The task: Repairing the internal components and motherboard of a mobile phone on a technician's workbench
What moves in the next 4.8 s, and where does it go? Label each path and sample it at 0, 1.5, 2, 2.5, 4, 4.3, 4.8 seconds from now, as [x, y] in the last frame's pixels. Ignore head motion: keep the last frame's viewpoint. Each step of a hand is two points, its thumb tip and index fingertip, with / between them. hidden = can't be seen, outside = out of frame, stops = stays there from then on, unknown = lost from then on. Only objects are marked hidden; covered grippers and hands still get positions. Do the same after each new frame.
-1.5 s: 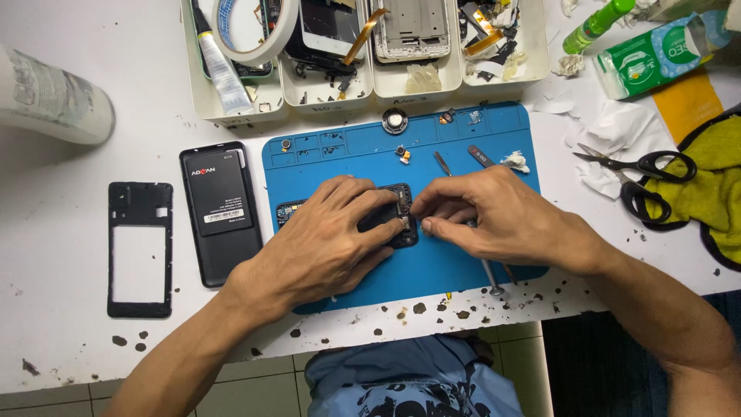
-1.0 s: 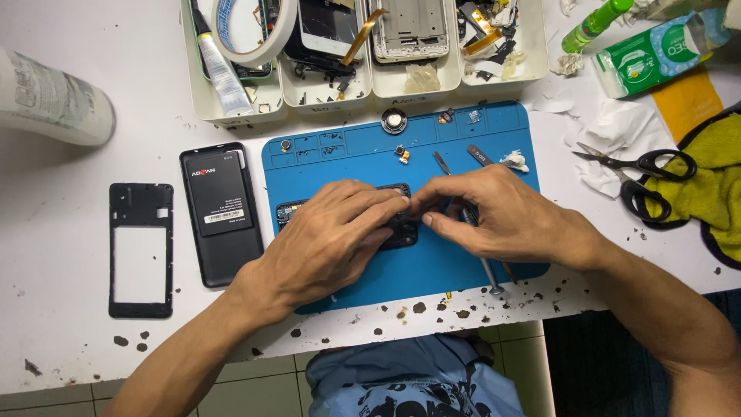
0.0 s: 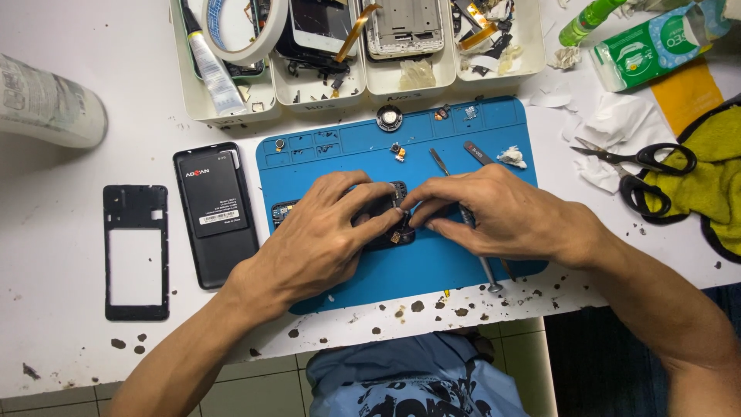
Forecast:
small circuit board with wires: [401, 225] [406, 226] [407, 226] [405, 232] [397, 210] stops
left hand: [367, 214]/[397, 215] [371, 227]/[397, 219] [380, 228]/[401, 217] [376, 238]/[406, 226] [382, 222]/[389, 183] [382, 219]/[389, 182] [372, 214]/[385, 194]
right hand: [434, 225]/[405, 209] [433, 206]/[406, 190] [431, 212]/[404, 196] [430, 229]/[409, 210] [415, 212]/[405, 205] [411, 221]/[404, 214] [409, 226]/[405, 216]

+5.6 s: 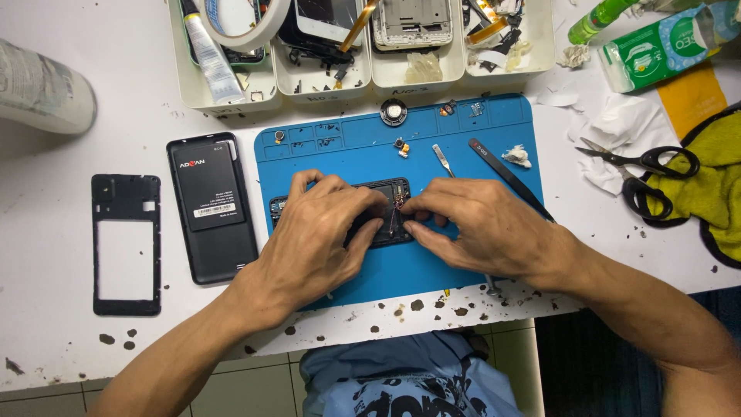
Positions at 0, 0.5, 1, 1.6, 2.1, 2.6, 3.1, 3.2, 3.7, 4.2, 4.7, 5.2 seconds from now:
left hand: [371, 221]/[384, 207] [375, 219]/[386, 214] [377, 219]/[384, 216] [375, 221]/[387, 221] [372, 226]/[402, 214] [370, 223]/[401, 215] [378, 215]/[391, 209] [378, 215]/[391, 209] [380, 214]/[393, 207] [379, 214]/[392, 206] [373, 215]/[392, 207] [383, 223]/[400, 216]

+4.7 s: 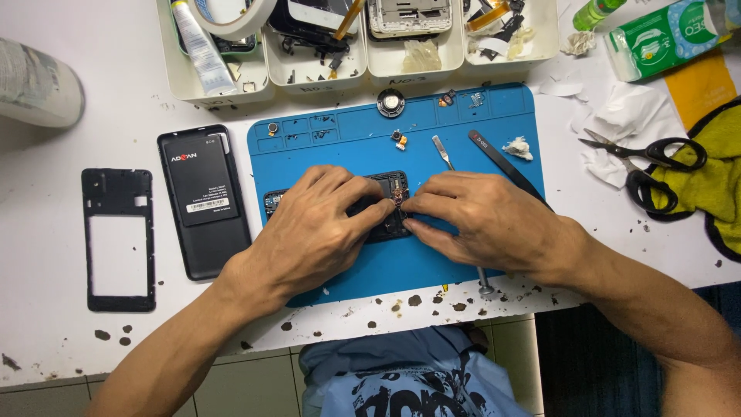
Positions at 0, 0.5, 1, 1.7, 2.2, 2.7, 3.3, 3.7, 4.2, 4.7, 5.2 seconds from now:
left hand: [370, 210]/[389, 201] [379, 218]/[397, 210] [382, 206]/[387, 194] [403, 224]/[397, 198] [392, 210]/[384, 209] [385, 212]/[392, 213] [378, 210]/[380, 209] [376, 207]/[388, 210] [384, 204]/[393, 202] stops
right hand: [409, 224]/[401, 208] [405, 224]/[404, 208] [414, 201]/[409, 193] [408, 206]/[402, 208] [399, 210]/[395, 210] [402, 200]/[396, 214] [398, 206]/[391, 211] [402, 196]/[395, 207] stops

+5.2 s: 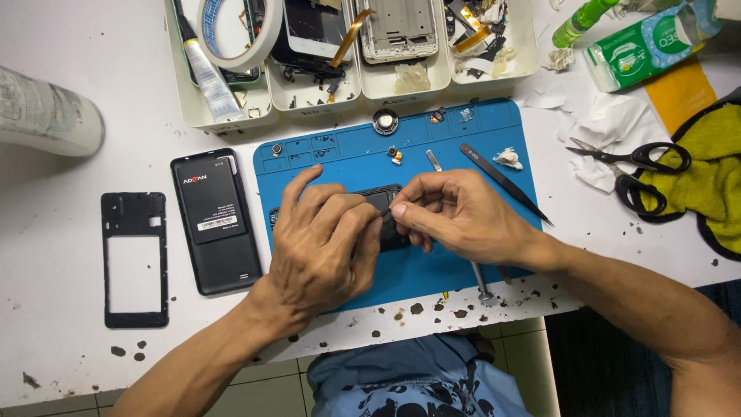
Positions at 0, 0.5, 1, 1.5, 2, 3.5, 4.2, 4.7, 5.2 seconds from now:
left hand: [379, 216]/[375, 219] [338, 191]/[349, 173] [366, 216]/[380, 216] [369, 226]/[389, 217] [374, 222]/[389, 217] [363, 218]/[387, 218] [397, 246]/[400, 227] [402, 251]/[403, 226] [387, 244]/[403, 226]
right hand: [400, 210]/[392, 217] [416, 202]/[407, 201] [408, 226]/[413, 229] [414, 228]/[407, 215] [401, 229]/[404, 223] [446, 127]/[465, 128] [450, 138]/[452, 127] [437, 160]/[441, 152] [420, 222]/[417, 203]

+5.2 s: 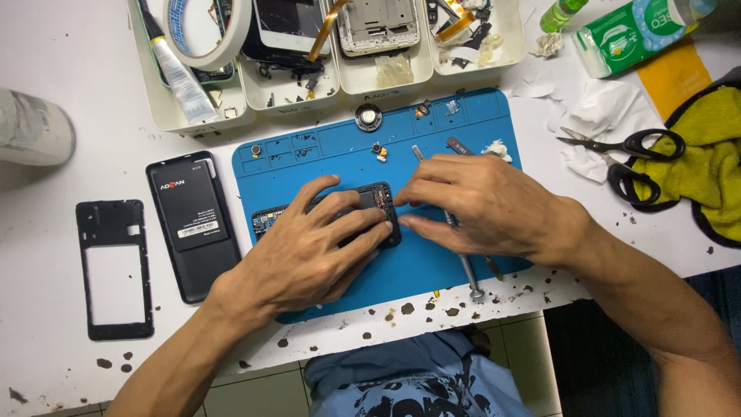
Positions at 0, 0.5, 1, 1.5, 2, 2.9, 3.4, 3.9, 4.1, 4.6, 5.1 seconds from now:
small circuit board with wires: [382, 200] [380, 201] [385, 217] [384, 213] [382, 210] [381, 217] [382, 207] stops
left hand: [372, 246]/[388, 227] [370, 235]/[378, 212] [377, 236]/[374, 226] [372, 234]/[372, 217] [359, 222]/[363, 210] [360, 216]/[367, 217] [367, 217]/[377, 207] [364, 218]/[372, 214] [366, 219]/[371, 214] [373, 231]/[376, 223] [378, 234]/[377, 227]
right hand: [406, 222]/[402, 202] [389, 232]/[384, 209] [393, 214]/[385, 211] [393, 218]/[378, 200] [397, 226]/[388, 206] [394, 239]/[403, 226] [396, 233]/[396, 215] [395, 223]/[393, 214] [391, 224]/[391, 214] [397, 220]/[396, 218] [397, 223]/[393, 220]

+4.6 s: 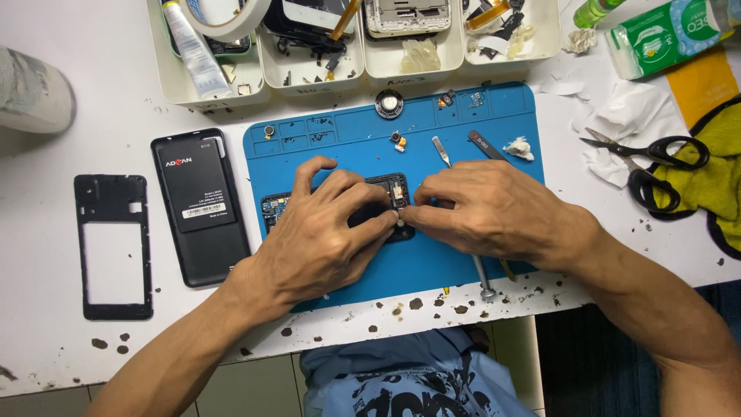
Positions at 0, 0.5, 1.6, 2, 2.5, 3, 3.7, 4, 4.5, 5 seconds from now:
silver precision screwdriver: [479, 271] [479, 271] [479, 271] [493, 273] [456, 261] [445, 257] stops
left hand: [390, 223]/[394, 215] [395, 227]/[395, 219] [389, 228]/[394, 217] [404, 226]/[400, 218] [406, 216]/[396, 212] [408, 214]/[396, 213] [394, 220]/[390, 212] [390, 225]/[400, 215] [401, 239]/[398, 218] [393, 227]/[398, 217]
right hand: [415, 213]/[415, 211] [416, 217]/[411, 213] [407, 222]/[407, 209] [415, 211]/[411, 197] [412, 196]/[411, 186] [414, 200]/[412, 190] [412, 214]/[411, 202] [407, 212]/[408, 202] [407, 212]/[405, 203] [405, 213]/[410, 208]

